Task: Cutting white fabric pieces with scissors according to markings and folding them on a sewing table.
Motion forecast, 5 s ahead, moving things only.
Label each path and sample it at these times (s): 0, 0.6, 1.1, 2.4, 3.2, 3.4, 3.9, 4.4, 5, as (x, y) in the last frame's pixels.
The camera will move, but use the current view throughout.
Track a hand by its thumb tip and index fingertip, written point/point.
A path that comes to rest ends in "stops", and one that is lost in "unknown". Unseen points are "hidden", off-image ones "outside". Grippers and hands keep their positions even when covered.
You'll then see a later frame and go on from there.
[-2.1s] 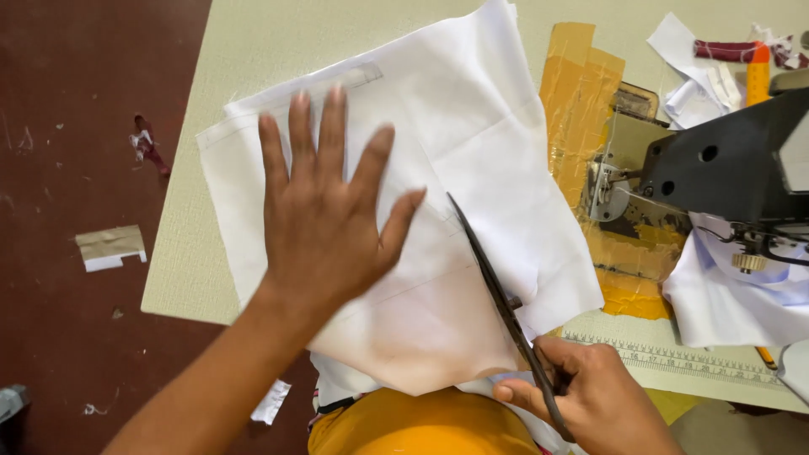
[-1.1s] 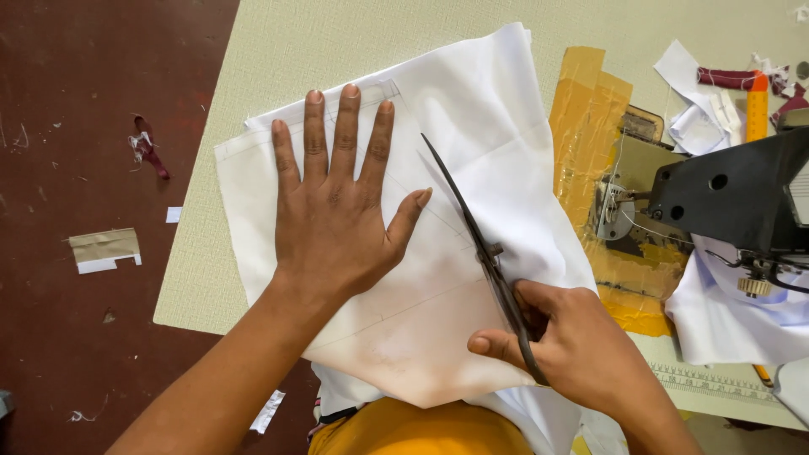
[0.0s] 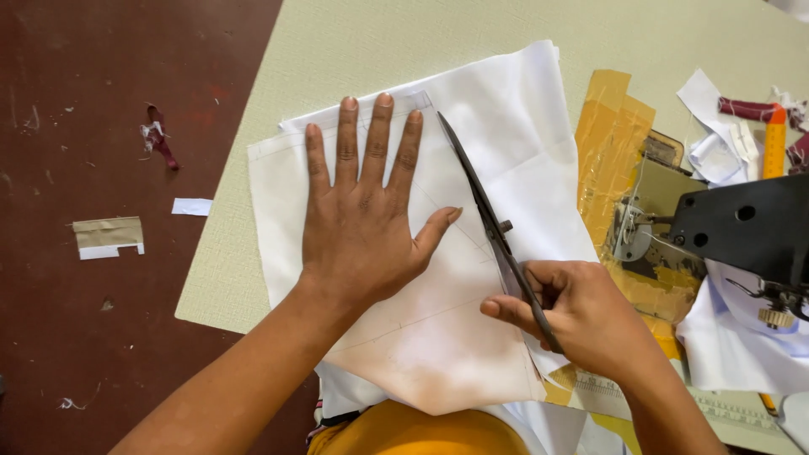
large black tailor's scissors: (496, 231) (484, 200) (467, 168) (587, 315) (545, 335) (544, 333) (543, 336) (543, 343) (549, 337)
white fabric panel with pencil markings: (386, 253) (387, 252) (386, 260) (377, 326) (384, 345) (382, 343) (378, 339) stops
left hand: (461, 208)/(416, 111) (463, 210)/(416, 110) (458, 212)/(414, 110) (441, 309)/(410, 255) (433, 376)/(423, 326) (434, 376)/(421, 326) (430, 373)/(425, 322) (429, 372)/(447, 328) (425, 375)/(439, 328)
right hand: (482, 306)/(561, 316) (476, 267)/(553, 273) (445, 234)/(533, 241) (608, 398)/(677, 397) (576, 430)/(626, 376) (571, 422)/(625, 371) (569, 440)/(601, 373) outside/(596, 377) (578, 383)/(624, 378)

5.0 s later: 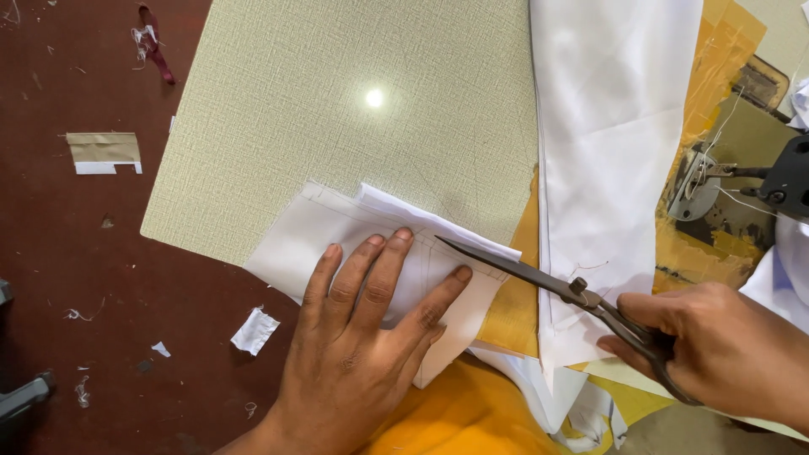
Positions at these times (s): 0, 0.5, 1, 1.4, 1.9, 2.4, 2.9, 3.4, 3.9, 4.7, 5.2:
large black tailor's scissors: (576, 293) (546, 282) (539, 280) (530, 267) (497, 253) (476, 243) (486, 230) (658, 219) (667, 227) (665, 222) (614, 283)
white fabric panel with pencil markings: (383, 278) (385, 272) (378, 269) (379, 270) (378, 269) (375, 274) (376, 275) (379, 162) (405, 174) (437, 162) (393, 145)
long white fabric offcut: (609, 164) (609, 164) (609, 164) (609, 164) (609, 164) (609, 164) (609, 164) (671, 212) (687, 228) (670, 206) (670, 206)
narrow white fabric strip: hidden hidden hidden (435, 210) (435, 210) (435, 210) (444, 168) hidden hidden hidden hidden
left hand: (440, 321)/(463, 269) (420, 304)/(414, 275) (412, 299)/(416, 273) (414, 302)/(415, 272) (414, 298)/(414, 272) (418, 300)/(414, 268) (420, 305)/(421, 269) (456, 94)/outside (445, 46)/(432, 48) (485, 218)/(527, 107) (423, 148)/(426, 32)
right hand: (603, 345)/(658, 345) (559, 384)/(632, 334) (551, 382)/(621, 332) (551, 323)/(602, 322) (507, 343)/(566, 308) (484, 351)/(560, 305) (504, 294)/(562, 293) (625, 298)/(708, 316) (620, 304)/(694, 319) (619, 299)/(692, 317) (600, 375)/(670, 395)

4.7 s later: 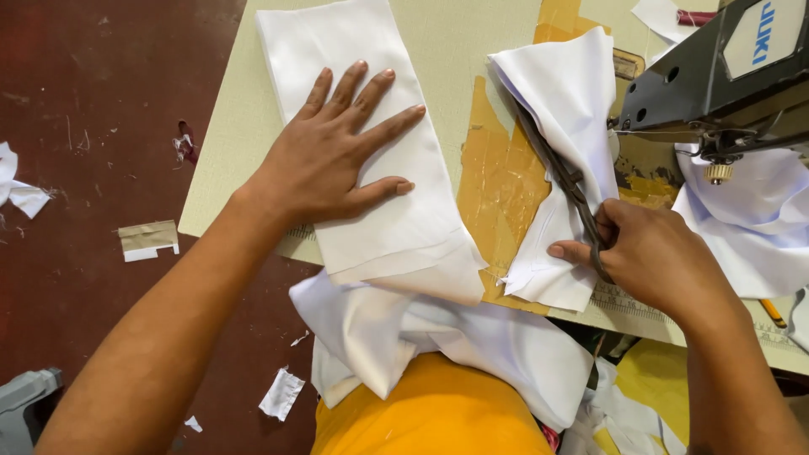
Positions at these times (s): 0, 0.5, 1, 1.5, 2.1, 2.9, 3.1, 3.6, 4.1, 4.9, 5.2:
large black tailor's scissors: (569, 181) (543, 235) (526, 318) (524, 327) (482, 292) (520, 292) (475, 295) (539, 269) (566, 238) (559, 228) (559, 228)
white fabric panel with pencil markings: (369, 152) (338, 146) (340, 161) (335, 164) (324, 164) (306, 160) (308, 158) (309, 161) (311, 161) (325, 165) (324, 161)
left hand: (411, 185)/(423, 108) (356, 143)/(347, 75) (400, 239)/(382, 214) (400, 230)/(379, 201) (348, 160)/(346, 162) (352, 165)/(346, 180) (348, 154)/(304, 181) (391, 232)/(368, 165) (367, 187)/(358, 170) (346, 184)/(383, 184) (378, 202)/(385, 194)
right hand: (553, 249)/(617, 254) (551, 316)/(609, 318) (538, 407)/(597, 385) (538, 416)/(594, 397) (484, 374)/(539, 366) (544, 364)/(561, 374) (495, 359)/(519, 368) (539, 365)/(579, 369) (553, 280)/(573, 252) (464, 189)/(479, 176) (433, 217)/(418, 192)

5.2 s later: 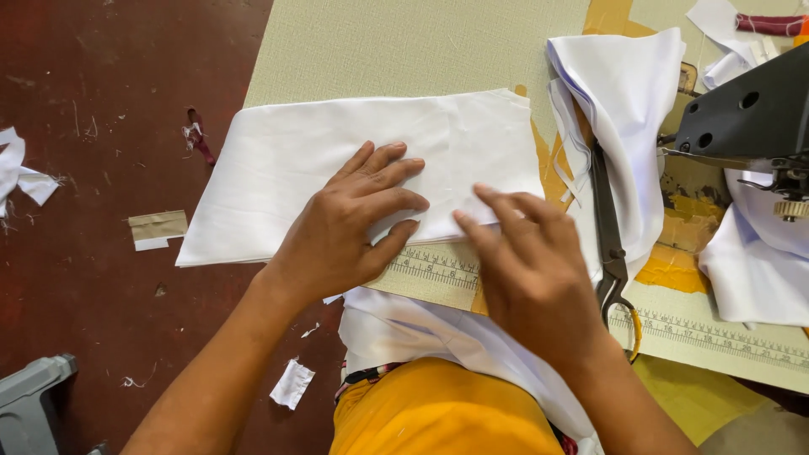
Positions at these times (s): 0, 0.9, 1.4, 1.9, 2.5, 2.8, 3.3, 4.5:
large black tailor's scissors: (612, 253) (612, 253) (613, 258) (506, 335) (490, 298) (494, 300) (487, 282) (470, 226)
white fabric panel with pencil markings: (360, 177) (359, 172) (362, 166) (373, 192) (374, 185) (370, 187) (368, 201) (353, 211)
left hand: (415, 221)/(423, 212) (419, 217)/(400, 122) (425, 201)/(405, 103) (440, 234)/(418, 141) (440, 238)/(419, 144) (444, 244)/(420, 147) (452, 262)/(418, 160) (459, 277)/(415, 171)
right hand: (477, 242)/(461, 214) (576, 329)/(616, 303) (614, 348)/(625, 333) (531, 423)/(548, 418) (475, 386)/(526, 386) (484, 391)/(543, 397) (478, 366)/(518, 378) (437, 320)/(506, 323)

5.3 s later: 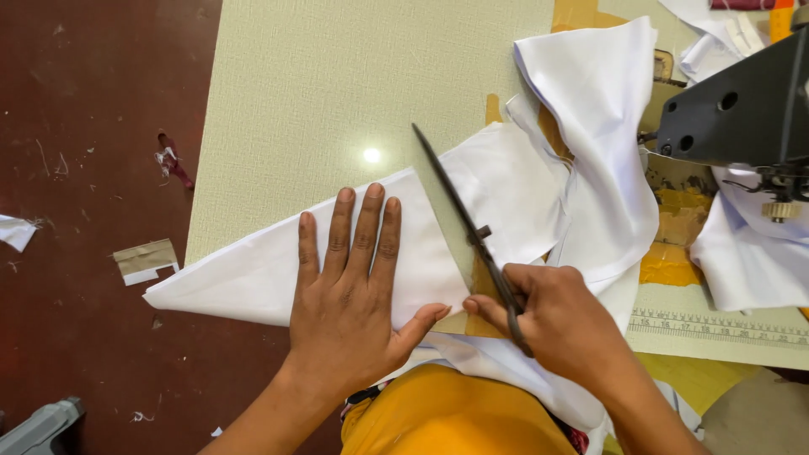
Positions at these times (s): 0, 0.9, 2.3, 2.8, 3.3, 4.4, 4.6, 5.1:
large black tailor's scissors: (478, 239) (496, 305) (495, 293) (678, 378) (750, 264) (771, 285) stops
white fabric panel with pencil markings: (331, 255) (315, 238) (316, 240) (299, 163) (299, 163) (299, 163) (299, 163) (363, 222)
long white fabric offcut: (600, 164) (600, 164) (600, 164) (600, 164) (600, 164) (743, 402) (744, 444) outside
short layered white fabric offcut: (506, 196) (542, 207) (542, 207) (542, 207) (544, 311) hidden hidden hidden
left hand: (450, 305)/(395, 203) (430, 261)/(379, 172) (435, 274)/(387, 181) (530, 239)/(527, 138) (528, 319)/(537, 308) (620, 422)/(644, 333) (259, 186)/(187, 162) (354, 228)/(346, 217)
right hand: (467, 304)/(534, 315) (475, 400)/(542, 381) (484, 357)/(541, 378) outside (700, 321)/(777, 349) (764, 442)/(800, 420) (738, 449)/(734, 410) outside/(734, 412)

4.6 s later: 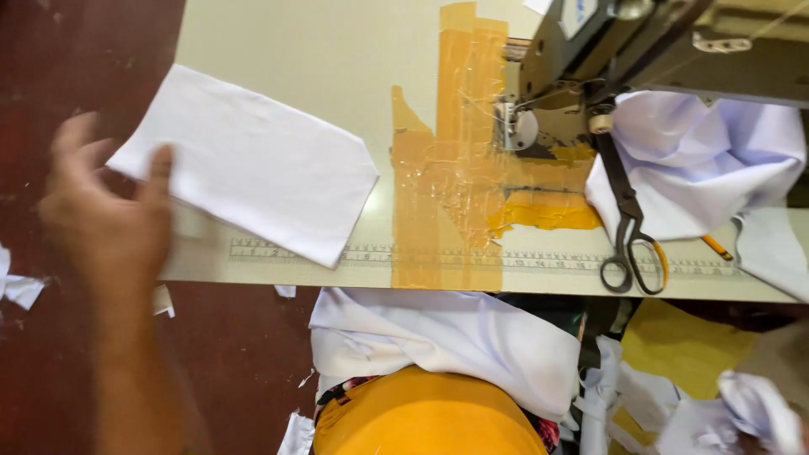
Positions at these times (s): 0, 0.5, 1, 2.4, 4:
white fabric panel with pencil markings: (250, 162) (273, 175) (414, 247) (396, 192) (313, 136)
long white fabric offcut: (733, 420) (666, 415) hidden hidden hidden
crumpled white cloth: (695, 162) (695, 162) (695, 162) outside hidden
left hand: (189, 153)/(131, 137) (255, 169)/(248, 161) (382, 190)/(376, 165) (390, 94)/(361, 48) (361, 134)/(349, 136)
right hand: (728, 427)/(719, 387) (648, 389)/(653, 340) (686, 185)/(741, 146) outside unknown

